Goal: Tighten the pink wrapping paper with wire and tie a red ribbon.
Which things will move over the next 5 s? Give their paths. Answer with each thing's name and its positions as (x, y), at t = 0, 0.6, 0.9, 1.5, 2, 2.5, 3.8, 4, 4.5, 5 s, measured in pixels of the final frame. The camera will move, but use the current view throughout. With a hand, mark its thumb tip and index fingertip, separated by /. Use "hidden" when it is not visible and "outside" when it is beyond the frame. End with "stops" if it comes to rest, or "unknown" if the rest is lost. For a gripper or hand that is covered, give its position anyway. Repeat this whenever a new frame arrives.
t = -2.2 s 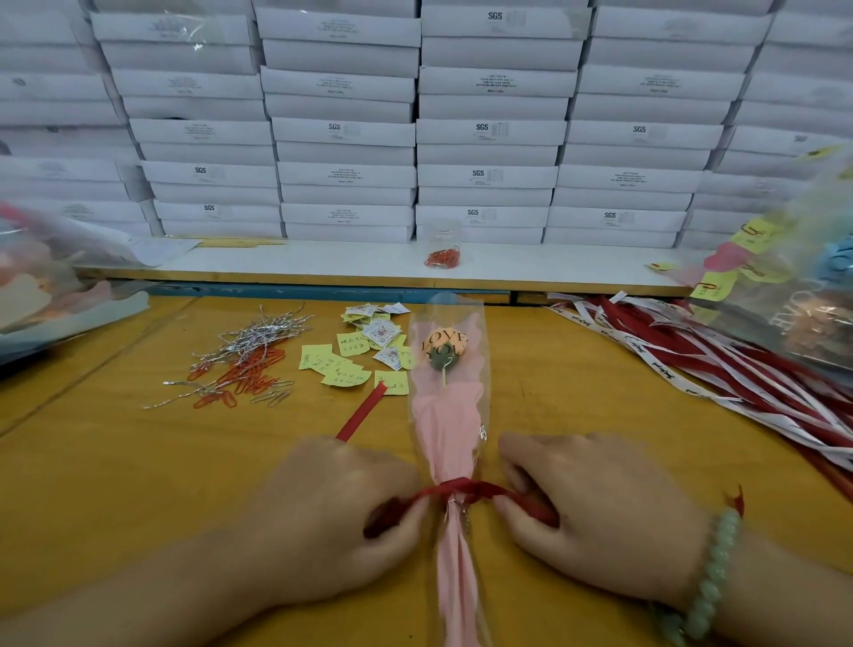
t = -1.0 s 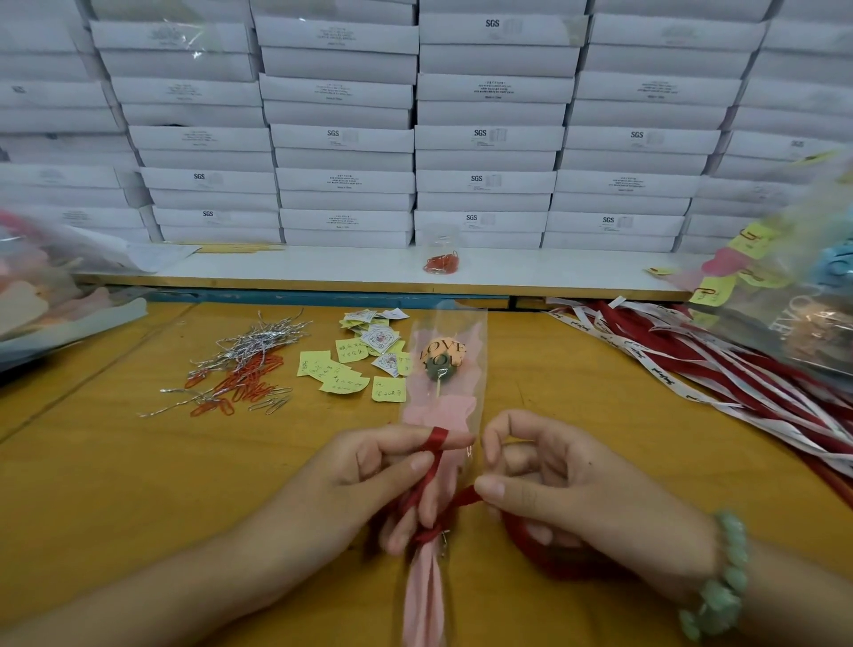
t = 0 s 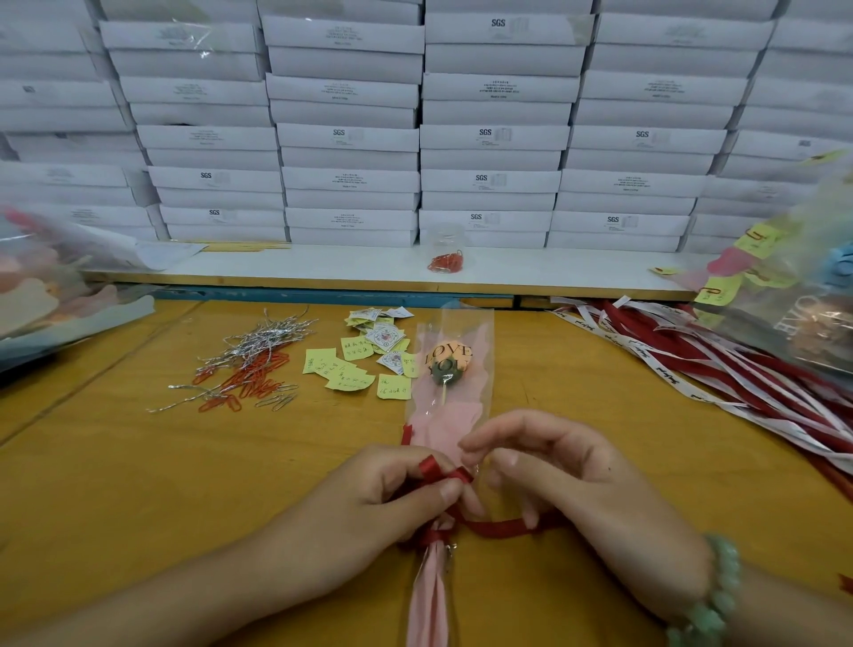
peach rose in pink wrapping: (444, 434) (451, 430) (452, 434) (451, 434) (452, 431) (459, 435) (461, 439) (462, 439) (465, 442) (467, 445)
red ribbon: (446, 518) (452, 495) (451, 498) (455, 496) (462, 508) (475, 511) (483, 502) (486, 510) (482, 522) (482, 531)
left hand: (465, 483)/(487, 512) (457, 464)/(463, 481) (452, 475)/(450, 473) (446, 485)/(454, 466) (469, 514)/(470, 490) (470, 507)/(477, 499) (463, 519)/(484, 513) (459, 524)/(476, 520) (436, 540)/(446, 528) (421, 566)/(439, 554)
right hand: (484, 448)/(459, 449) (474, 488)/(475, 485) (470, 497)/(472, 500) (464, 502)/(472, 504) (453, 533)/(470, 469) (471, 500)/(475, 469) (478, 469)/(480, 471) (485, 475)/(487, 460) (516, 489)/(512, 482) (534, 507)/(529, 504)

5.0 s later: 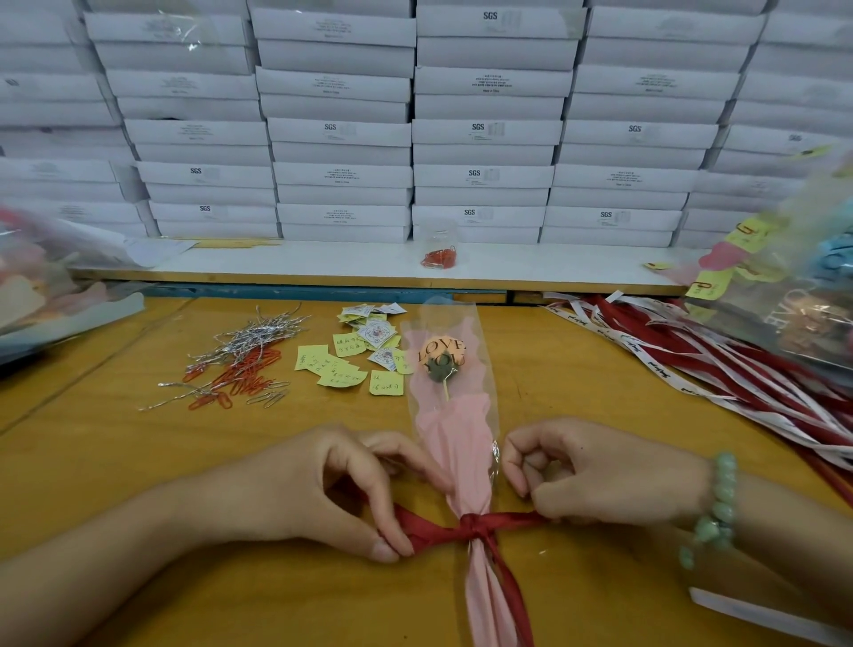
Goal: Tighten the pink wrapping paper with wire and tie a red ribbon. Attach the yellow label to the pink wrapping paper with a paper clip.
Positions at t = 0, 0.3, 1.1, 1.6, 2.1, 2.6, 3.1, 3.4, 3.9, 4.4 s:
peach rose in pink wrapping: (458, 440) (459, 442) (501, 500) (500, 556) (470, 564) (457, 562) stops
red ribbon: (472, 526) (469, 527) (562, 606) hidden hidden hidden hidden hidden hidden hidden
yellow label: (386, 383) (386, 383) (386, 383) (383, 386) (376, 411) (433, 384) (430, 360) (420, 369) (422, 385) (416, 378)
left hand: (411, 560)/(429, 549) (418, 459)/(452, 438) (442, 480)/(471, 495) (387, 432)/(401, 384) (348, 425)/(368, 419) (380, 427)/(418, 388) (392, 443)/(438, 394) (390, 440)/(433, 415) (381, 430)/(423, 394) (385, 433)/(427, 418)
right hand: (525, 501)/(520, 498) (504, 440)/(498, 424) (512, 419)/(481, 397) (509, 412)/(483, 454) (485, 464)/(471, 459) (514, 400)/(484, 412) (439, 359)/(446, 375) (446, 373)/(444, 391) (443, 371)/(433, 358) (421, 381)/(406, 399)

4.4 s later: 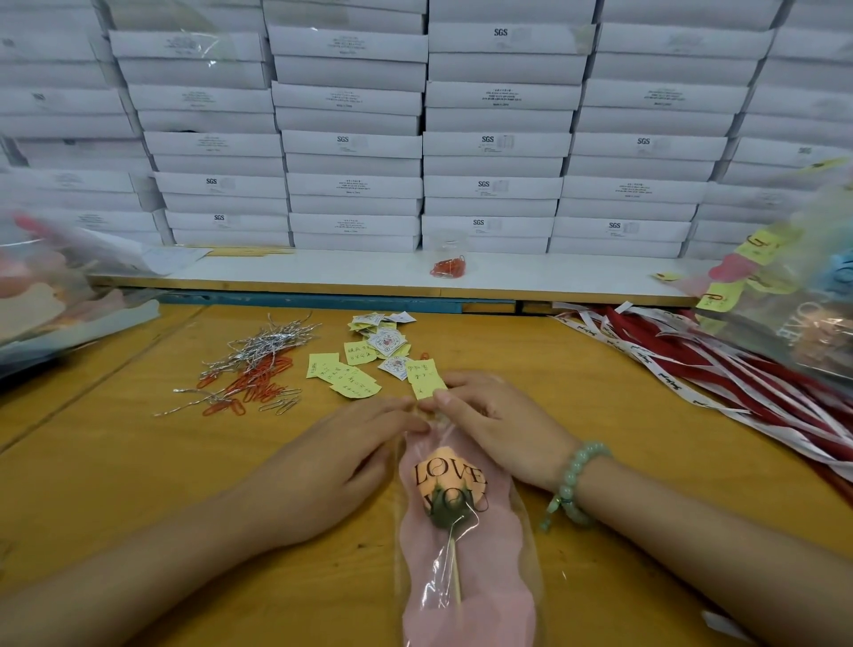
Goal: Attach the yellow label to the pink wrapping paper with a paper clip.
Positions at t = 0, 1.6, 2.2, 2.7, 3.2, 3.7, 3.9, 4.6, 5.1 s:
peach rose in pink wrapping: (467, 574) (457, 578) (458, 579) (458, 580) (457, 577) (458, 577) (458, 580) (450, 582) (454, 577)
yellow label: (428, 387) (446, 404) (447, 405) (446, 406) (446, 405) (445, 405) (446, 409) (442, 414) (439, 414)
red paper clip: hidden hidden hidden hidden (271, 355) (410, 379) (422, 393) (432, 412) (429, 409)
left hand: (396, 442)/(437, 427) (309, 364)/(340, 321) (235, 383)/(250, 382) unknown
right hand: (432, 390)/(416, 408) (442, 384)/(443, 388) (447, 383)/(445, 385) (446, 384)/(445, 388) (443, 386)/(442, 385) (439, 386)/(438, 388) (439, 389)/(445, 385) (434, 387)/(446, 391) (433, 383)/(441, 372)

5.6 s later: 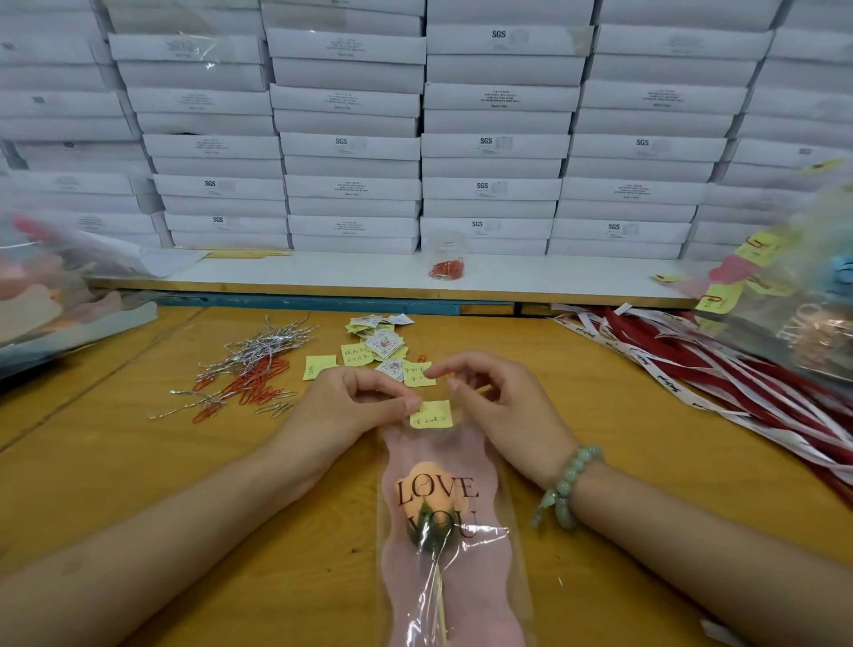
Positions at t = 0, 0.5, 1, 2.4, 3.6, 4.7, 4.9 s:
yellow label: (432, 415) (432, 416) (431, 419) (430, 423) (427, 423) (420, 386) (419, 384)
red paper clip: (450, 379) (452, 374) (445, 380) (434, 397) (430, 404) (420, 383) (419, 383)
left hand: (424, 404)/(422, 403) (426, 406)/(433, 389) (426, 411)/(430, 395) (427, 414)/(428, 400) (424, 408)/(421, 397) (411, 390)/(421, 367) (410, 392)/(420, 371)
right hand: (447, 380)/(424, 374) (456, 363)/(450, 366) (447, 373)/(446, 372) (435, 386)/(431, 374) (431, 391)/(436, 381) (477, 352)/(461, 347) (488, 367)/(478, 355)

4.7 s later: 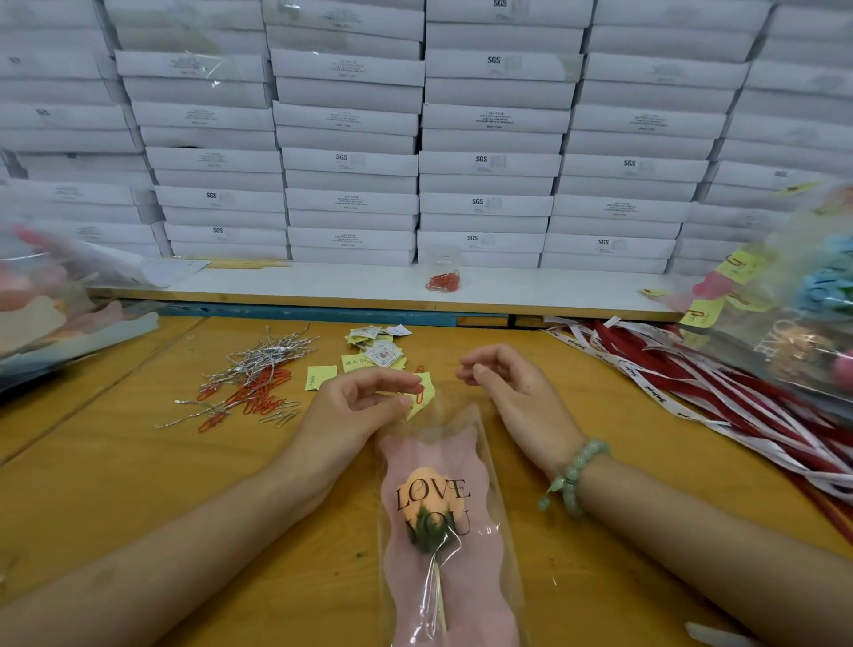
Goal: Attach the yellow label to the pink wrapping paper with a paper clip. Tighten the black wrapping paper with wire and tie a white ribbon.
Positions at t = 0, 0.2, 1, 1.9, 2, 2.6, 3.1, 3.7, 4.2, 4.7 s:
right hand: (475, 364)/(459, 359) (485, 379)/(475, 368) (488, 633)/outside unknown

